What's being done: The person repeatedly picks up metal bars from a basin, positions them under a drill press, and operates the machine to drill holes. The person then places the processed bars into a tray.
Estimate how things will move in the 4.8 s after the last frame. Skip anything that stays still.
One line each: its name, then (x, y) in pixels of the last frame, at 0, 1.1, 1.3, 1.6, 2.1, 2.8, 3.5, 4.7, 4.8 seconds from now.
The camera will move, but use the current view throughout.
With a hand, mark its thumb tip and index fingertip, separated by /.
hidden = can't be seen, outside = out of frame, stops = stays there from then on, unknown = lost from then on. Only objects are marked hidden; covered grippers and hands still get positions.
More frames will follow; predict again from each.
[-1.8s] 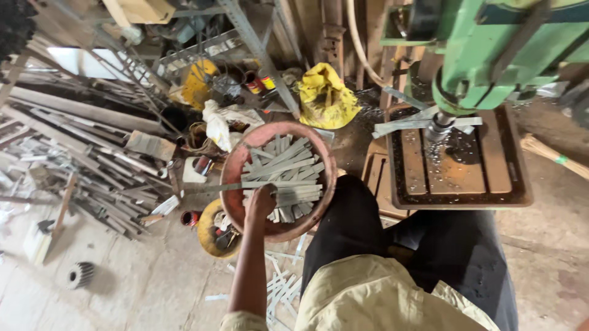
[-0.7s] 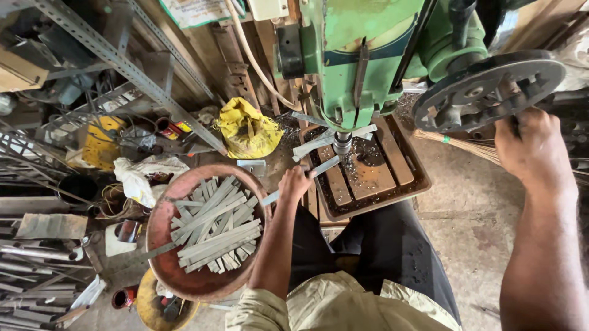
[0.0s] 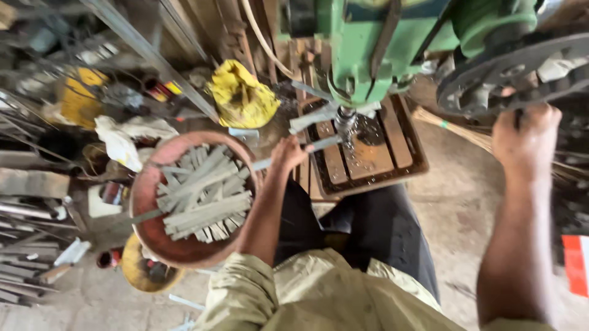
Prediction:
black drill press handwheel: (525, 75) (528, 84) (526, 85) (522, 82) (512, 81) (510, 79) (494, 70) (519, 76) (519, 78)
left hand: (314, 146)/(295, 142) (317, 151)/(301, 151) (314, 151)/(302, 152) (312, 150)/(301, 149) (316, 148)/(309, 149) (321, 147)/(300, 145) (316, 152)/(302, 157) (301, 148)/(294, 145) (303, 148)/(296, 145)
right hand: (512, 103)/(506, 104) (505, 94)/(509, 82) (502, 89)/(510, 71) (498, 86)/(506, 70) (495, 87)/(499, 76) (499, 89)/(503, 69) (519, 102)/(515, 102) (530, 106)/(541, 68) (525, 108)/(534, 75)

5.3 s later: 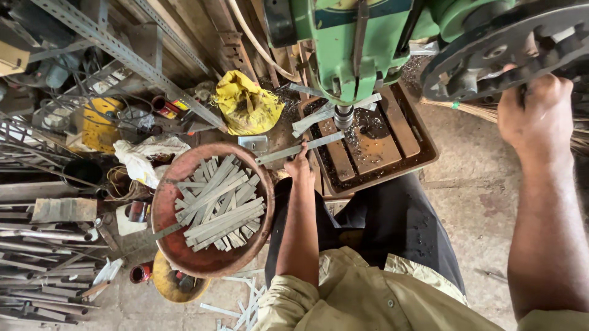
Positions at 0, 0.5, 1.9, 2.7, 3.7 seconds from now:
left hand: (305, 145)/(299, 142) (305, 143)/(299, 141) (296, 152)/(290, 156) (307, 145)/(295, 152) (312, 144)/(294, 146)
right hand: (516, 75)/(511, 68) (506, 73)/(504, 72) (498, 89)/(520, 68) (487, 84)/(491, 66) (486, 74)/(487, 69)

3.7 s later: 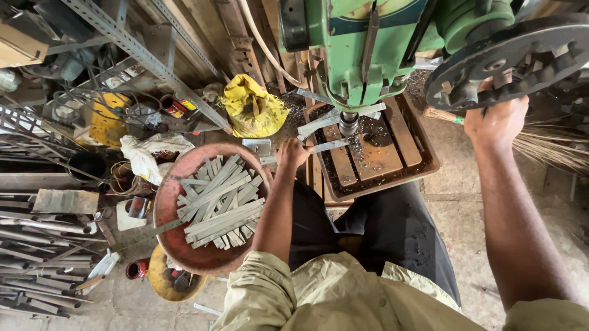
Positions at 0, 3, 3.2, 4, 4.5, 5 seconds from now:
flat grey metal bar: hidden (218, 189) (227, 187) (305, 156) stops
black drill press handwheel: (515, 64) (490, 69) (490, 69) (523, 68) (522, 62) (515, 66)
left hand: (315, 149)/(297, 150) (220, 194)/(213, 191) (227, 188)/(224, 183) (315, 155)/(305, 154) stops

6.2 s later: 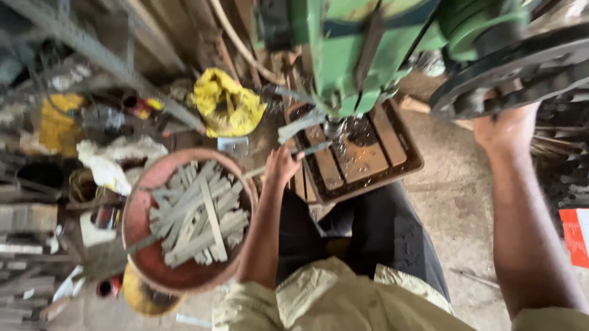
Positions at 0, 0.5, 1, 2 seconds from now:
black drill press handwheel: (520, 75) (514, 79) (507, 76) (488, 80)
left hand: (302, 153)/(292, 154) (295, 159)/(286, 158) (300, 155)/(283, 159) (294, 157)/(275, 159)
right hand: (487, 88)/(491, 75) (476, 91)/(484, 82) (474, 93)/(477, 85) (461, 97)/(463, 85)

